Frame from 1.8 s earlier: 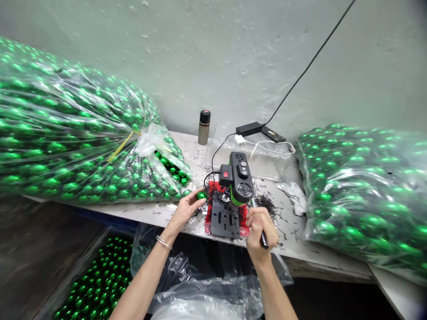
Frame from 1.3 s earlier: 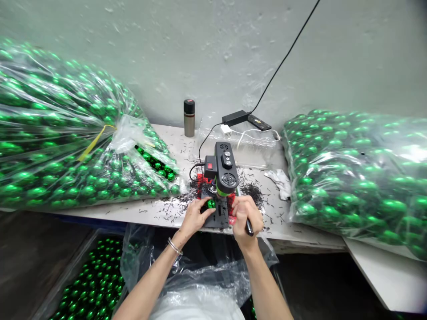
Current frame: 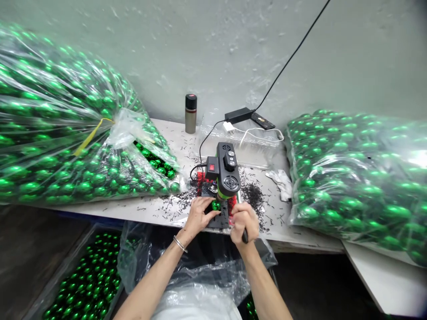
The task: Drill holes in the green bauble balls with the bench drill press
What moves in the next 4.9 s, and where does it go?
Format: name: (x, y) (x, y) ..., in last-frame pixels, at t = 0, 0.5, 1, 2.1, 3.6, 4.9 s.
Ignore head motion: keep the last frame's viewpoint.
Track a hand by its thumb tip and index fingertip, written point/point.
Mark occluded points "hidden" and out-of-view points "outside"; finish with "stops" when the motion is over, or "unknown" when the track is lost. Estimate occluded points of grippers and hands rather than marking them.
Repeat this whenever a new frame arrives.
shiny green bauble: (216, 205) (197, 263) hidden hidden hidden hidden
shiny green bauble: hidden hidden hidden (205, 201) (216, 207) hidden
left hand: (220, 209)/(217, 200) (190, 200)/(190, 187) (177, 191)/(178, 190) (209, 203)/(207, 197) (219, 209)/(216, 200) (185, 183)/(187, 176)

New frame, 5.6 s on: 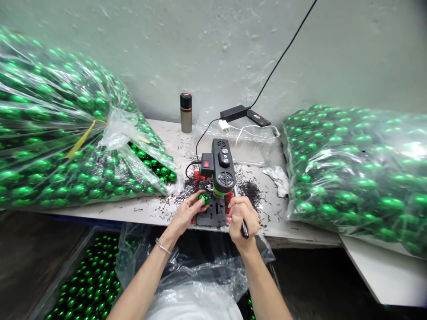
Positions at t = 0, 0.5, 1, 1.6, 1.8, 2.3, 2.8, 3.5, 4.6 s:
drill press lever with black grip: (242, 221) (241, 221) (238, 225) (231, 224) (244, 221) (243, 219) (242, 221) (243, 221) (235, 225)
shiny green bauble: (204, 199) (210, 204) (212, 202) (212, 203) (210, 206) (187, 268) hidden hidden hidden
shiny green bauble: hidden hidden hidden hidden hidden hidden (180, 178) (210, 201) (213, 204)
left hand: (206, 200)/(205, 192) (212, 208)/(213, 199) (216, 208)/(213, 198) (215, 208)/(214, 198) (215, 210)/(213, 200) (177, 182)/(179, 179) (184, 178)/(184, 174) (212, 205)/(211, 196) (216, 209)/(213, 199)
right hand: (236, 208)/(231, 220) (235, 208)/(230, 220) (233, 214)/(226, 220) (229, 217)/(223, 222) (238, 207)/(231, 218) (237, 206)/(231, 220) (236, 208)/(229, 220) (237, 206)/(230, 219) (232, 217)/(224, 222)

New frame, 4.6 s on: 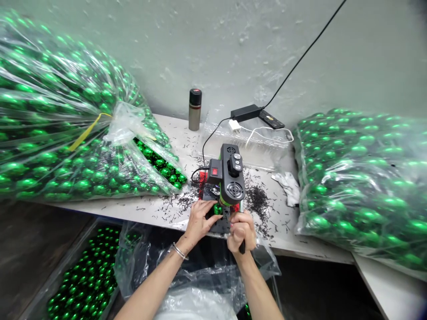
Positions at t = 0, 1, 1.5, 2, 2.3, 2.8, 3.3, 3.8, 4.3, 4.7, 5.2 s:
drill press lever with black grip: (242, 236) (259, 225) (259, 225) (259, 225) (259, 225) (259, 231) (256, 238) (242, 237) (265, 233) (255, 238) (255, 238)
shiny green bauble: (218, 209) (232, 259) hidden hidden hidden hidden hidden hidden hidden hidden hidden
shiny green bauble: hidden hidden hidden (181, 177) (184, 194) (214, 207) (218, 208) (218, 207) (214, 218) (188, 260) hidden
left hand: (221, 214)/(217, 203) (222, 263)/(226, 243) (175, 181)/(179, 177) (187, 180)/(187, 174) (186, 190)/(190, 187) (216, 210)/(215, 201) (220, 214)/(218, 203) (221, 215)/(218, 204) (218, 228)/(216, 210) (181, 178)/(183, 176) (186, 180)/(187, 173)
right hand: (239, 228)/(230, 232) (233, 267)/(235, 249) unknown

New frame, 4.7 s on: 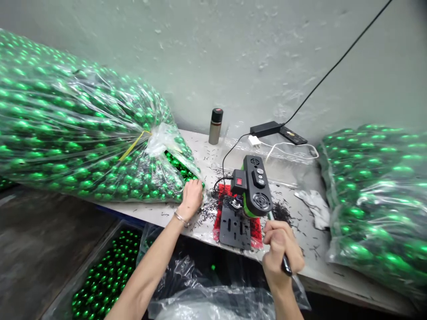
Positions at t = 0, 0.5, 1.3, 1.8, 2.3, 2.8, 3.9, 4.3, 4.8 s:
drill press lever with black grip: (282, 255) (282, 256) (287, 254) (266, 254) (290, 252) (282, 255) (279, 252) (285, 240) (285, 240)
shiny green bauble: hidden (207, 190) (240, 221) (240, 221) (238, 223) (209, 261) hidden hidden hidden
shiny green bauble: hidden hidden hidden hidden hidden hidden (214, 211) (221, 228) (221, 243)
left hand: (202, 188)/(204, 186) (209, 191)/(209, 184) (240, 226)/(238, 217) (240, 226)/(239, 216) (240, 230)/(238, 218) (200, 191)/(200, 183) (213, 212)/(214, 201) (221, 234)/(222, 218) (218, 250)/(217, 225)
right hand: (275, 234)/(267, 248) (274, 233)/(265, 247) (278, 231)/(268, 243) (263, 245)/(253, 245) (279, 230)/(270, 246) (275, 232)/(267, 248) (270, 234)/(262, 238) (245, 242)/(249, 229) (221, 252)/(224, 237)

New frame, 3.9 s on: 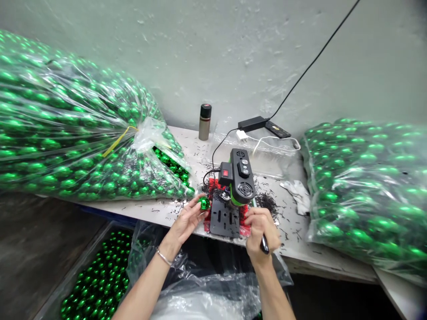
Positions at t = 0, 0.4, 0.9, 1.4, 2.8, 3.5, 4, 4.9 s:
drill press lever with black grip: (262, 235) (267, 223) stops
shiny green bauble: (204, 204) (211, 219) (210, 233) (214, 234) (211, 232) (206, 226) (213, 212) (200, 220)
left hand: (202, 204)/(204, 194) (210, 224)/(211, 210) (207, 240)/(207, 217) (208, 239)/(206, 213) (212, 242)/(214, 224) (203, 225)/(208, 224) (208, 212)/(213, 210) (198, 217)/(207, 210)
right hand: (253, 219)/(247, 224) (233, 230)/(236, 218) (211, 242)/(213, 228) (211, 243)/(217, 227) (217, 244)/(212, 239) (230, 245)/(224, 237) (272, 230)/(290, 217) (261, 235)/(263, 223)

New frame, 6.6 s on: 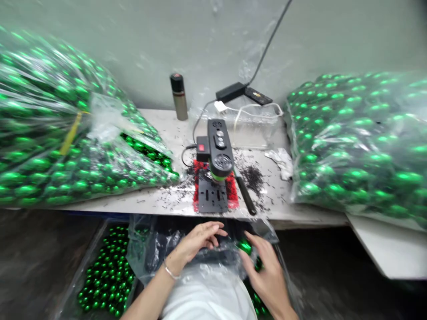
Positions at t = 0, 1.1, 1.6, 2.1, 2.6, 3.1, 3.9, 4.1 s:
drill press lever with black grip: (246, 194) (246, 194) (246, 194) (246, 194) (246, 194) (246, 195) (237, 209) (233, 210)
shiny green bauble: hidden (171, 161) (182, 192) (189, 203) (194, 194) (207, 189) (214, 191) (214, 192)
left hand: (220, 226)/(224, 226) (174, 165)/(173, 158) (176, 189)/(189, 189) (184, 198)/(198, 198) (191, 191)/(196, 193) (211, 191)/(207, 185) (216, 196)/(214, 186) (216, 196)/(214, 187)

